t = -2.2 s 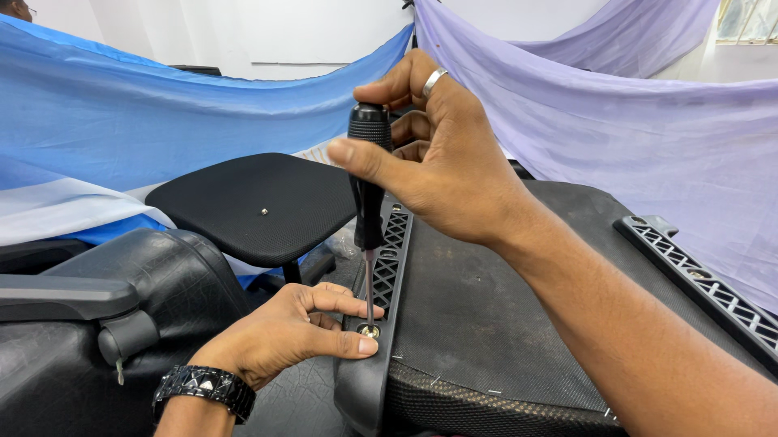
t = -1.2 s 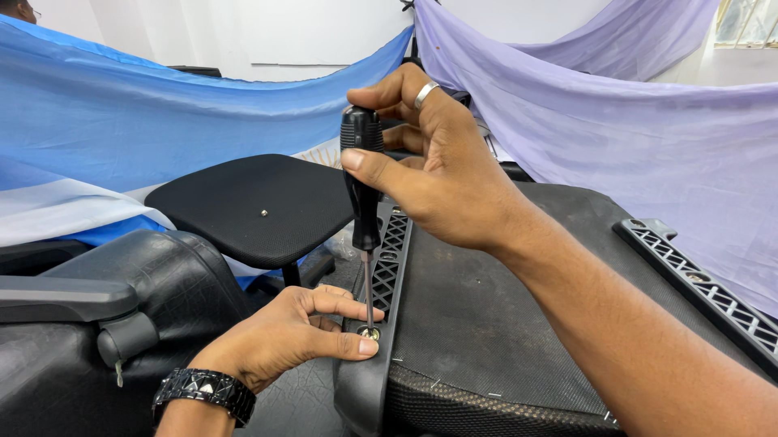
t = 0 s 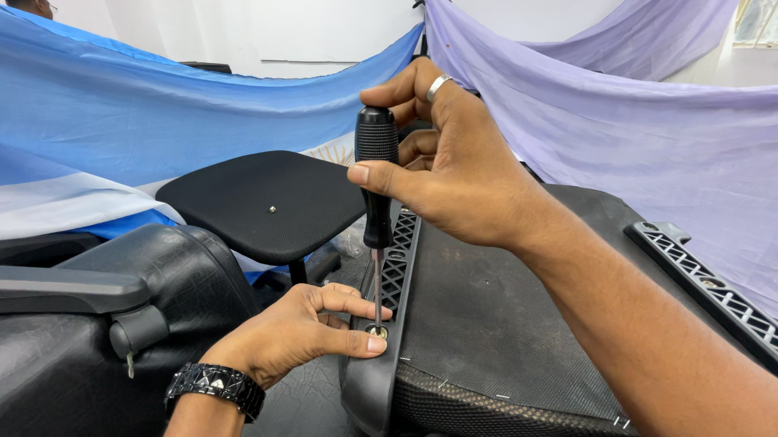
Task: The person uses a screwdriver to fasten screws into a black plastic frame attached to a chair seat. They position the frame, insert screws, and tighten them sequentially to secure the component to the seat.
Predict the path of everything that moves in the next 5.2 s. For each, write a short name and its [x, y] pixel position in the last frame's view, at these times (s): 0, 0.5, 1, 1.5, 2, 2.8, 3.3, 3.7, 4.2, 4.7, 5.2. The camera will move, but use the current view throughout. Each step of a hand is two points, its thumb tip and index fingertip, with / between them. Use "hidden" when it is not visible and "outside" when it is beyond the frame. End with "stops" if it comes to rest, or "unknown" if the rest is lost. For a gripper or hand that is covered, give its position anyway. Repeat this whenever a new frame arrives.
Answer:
right hand: [357, 174]/[372, 103] [350, 172]/[360, 110] [360, 155]/[364, 102] [356, 167]/[369, 111] [350, 173]/[368, 113] [347, 168]/[361, 103] [343, 177]/[366, 113] [337, 179]/[368, 119] [348, 168]/[364, 114] [343, 162]/[364, 108] [347, 160]/[370, 113]

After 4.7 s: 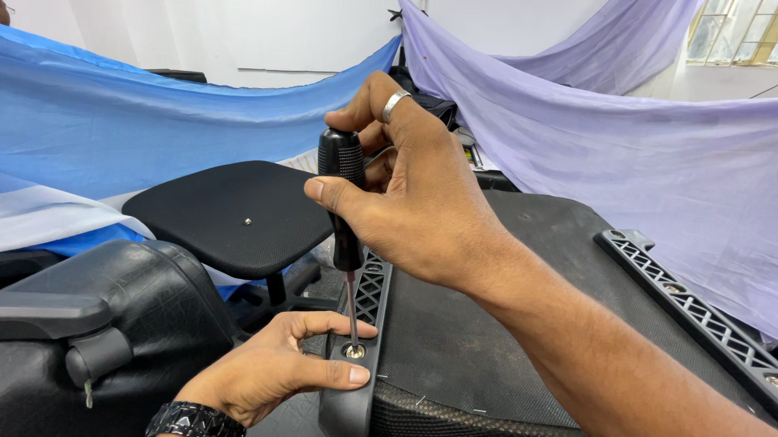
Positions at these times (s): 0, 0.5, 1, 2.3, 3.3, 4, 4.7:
black-handled screwdriver: [346, 242] [345, 248] [355, 251] [334, 258] [392, 118] [447, 290] [425, 250]
left hand: [363, 369]/[371, 342] [365, 373]/[373, 344] [365, 373]/[371, 345] [365, 371]/[370, 349] [358, 366]/[364, 344] [372, 322]/[370, 295] [413, 281]/[409, 265]
right hand: [315, 186]/[337, 131] [320, 183]/[342, 136] [338, 180]/[363, 134] [299, 202]/[324, 142] [381, 149]/[382, 99] [434, 311]/[442, 271] [421, 219]/[431, 222]

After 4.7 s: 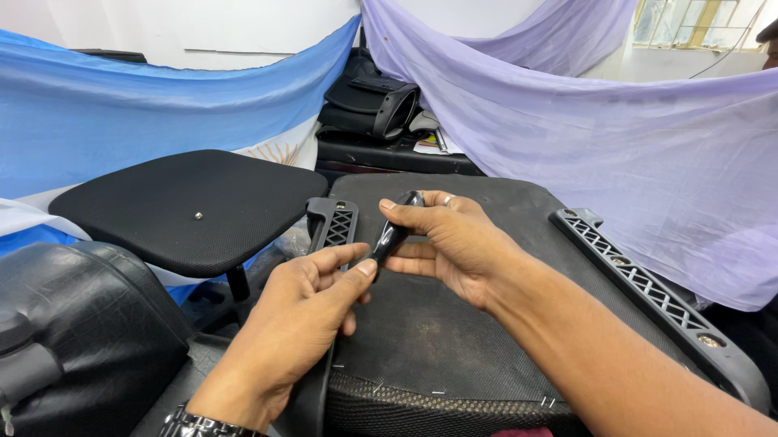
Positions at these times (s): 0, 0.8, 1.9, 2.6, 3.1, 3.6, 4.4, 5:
black-handled screwdriver: [390, 238] [390, 252] [387, 271] [424, 301] [437, 316] [436, 318] [426, 323] [452, 326]
silver screw: hidden hidden [200, 395] [298, 262] [361, 242] [372, 257] [326, 244] [316, 244]
left hand: [378, 270]/[374, 254] [219, 335]/[222, 328] [190, 385]/[192, 389] [281, 264]/[309, 243] [351, 246]/[360, 231] [368, 252]/[373, 241] [320, 241]/[319, 227] [308, 246]/[304, 233]
right hand: [384, 205]/[395, 208] [406, 218]/[405, 241] [399, 235]/[402, 247] [404, 266]/[406, 233] [387, 244]/[368, 245] [380, 246]/[366, 257] [369, 271]/[362, 243] [362, 267]/[363, 249]

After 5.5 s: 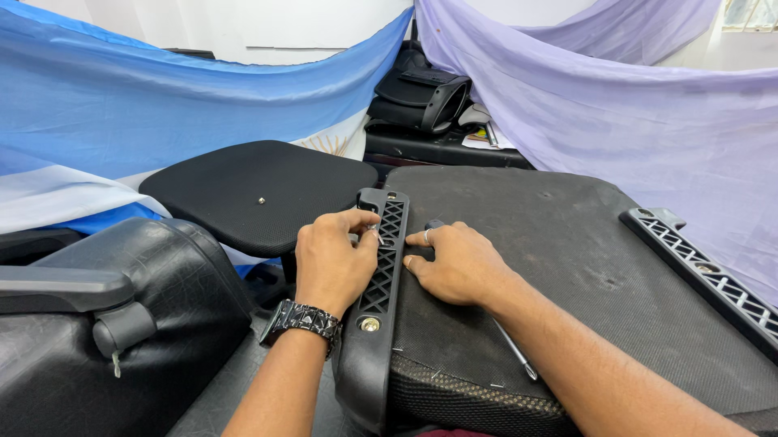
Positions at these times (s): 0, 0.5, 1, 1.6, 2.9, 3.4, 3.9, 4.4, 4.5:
black-handled screwdriver: [501, 328] [499, 327] [498, 327] [495, 325] [467, 246] [457, 153] [444, 156] [478, 202] [480, 216]
silver screw: [378, 234] hidden hidden hidden [388, 237] [395, 236] [396, 234] [388, 231] [388, 238]
left hand: [370, 231]/[372, 217] [384, 235]/[386, 222] [385, 237]/[387, 225] [388, 237]/[389, 230] [392, 241]/[384, 230] [397, 241]/[392, 231] [394, 233]/[389, 223] [387, 229]/[382, 223] [385, 229]/[380, 223]
right hand: [410, 262]/[410, 242] [410, 263]/[410, 244] [409, 263]/[409, 245] [409, 264]/[409, 245] [470, 200]/[471, 200] [460, 121]/[518, 68] [445, 124]/[500, 66] [492, 181]/[528, 186] [495, 193]/[517, 202]

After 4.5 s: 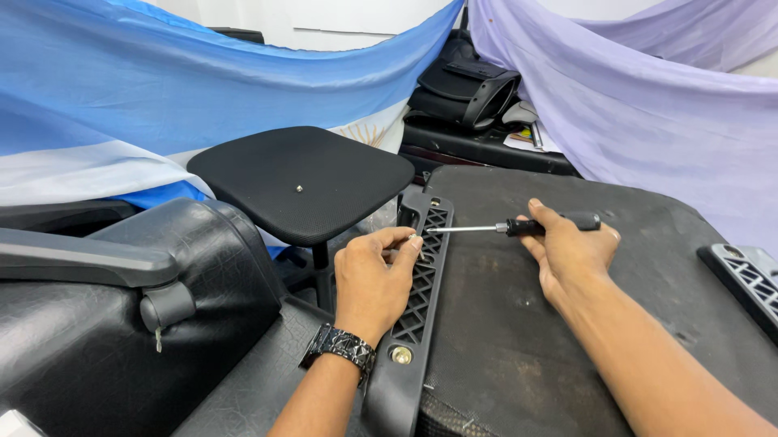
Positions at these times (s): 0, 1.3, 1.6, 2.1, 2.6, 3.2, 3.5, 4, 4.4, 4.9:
black-handled screwdriver: [517, 227] [512, 234] [511, 236] [509, 233] [525, 298] [521, 298] [520, 301] [519, 304] [491, 276] [466, 158]
silver screw: [418, 246] [415, 257] [415, 253] [430, 245] [407, 232] [416, 241] [423, 245] [426, 254] stops
left hand: [416, 238]/[411, 229] [408, 243]/[400, 251] [411, 236]/[402, 244] [428, 239]/[421, 235] [410, 230]/[403, 225] [417, 236]/[409, 233] [425, 248]/[418, 240] [429, 257]/[424, 242] [429, 257]/[422, 241] [432, 261]/[419, 249]
right hand: [537, 203]/[559, 215] [535, 205]/[571, 221] [533, 206]/[568, 223] [532, 206]/[565, 219] [481, 242]/[488, 227] [470, 251]/[471, 235] [464, 249]/[470, 236] [466, 256]/[471, 237] [502, 228]/[505, 206] [464, 136]/[508, 63]

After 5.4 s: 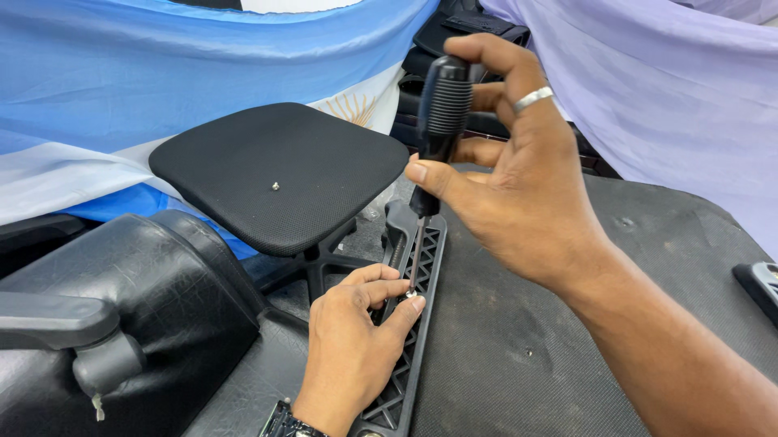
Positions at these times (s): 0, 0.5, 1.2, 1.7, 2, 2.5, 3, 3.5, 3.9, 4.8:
black-handled screwdriver: [429, 188] [417, 187] [413, 189] [422, 197] [418, 196] [430, 196] [428, 188] [426, 190] [434, 187] [426, 189]
right hand: [417, 165]/[458, 46] [370, 137]/[403, 48] [399, 128]/[410, 69] [404, 136]/[429, 72] [410, 123]/[422, 75] [411, 127]/[448, 82] [419, 123]/[455, 69] [418, 135]/[444, 65] [425, 126]/[456, 62] [426, 116]/[448, 58]

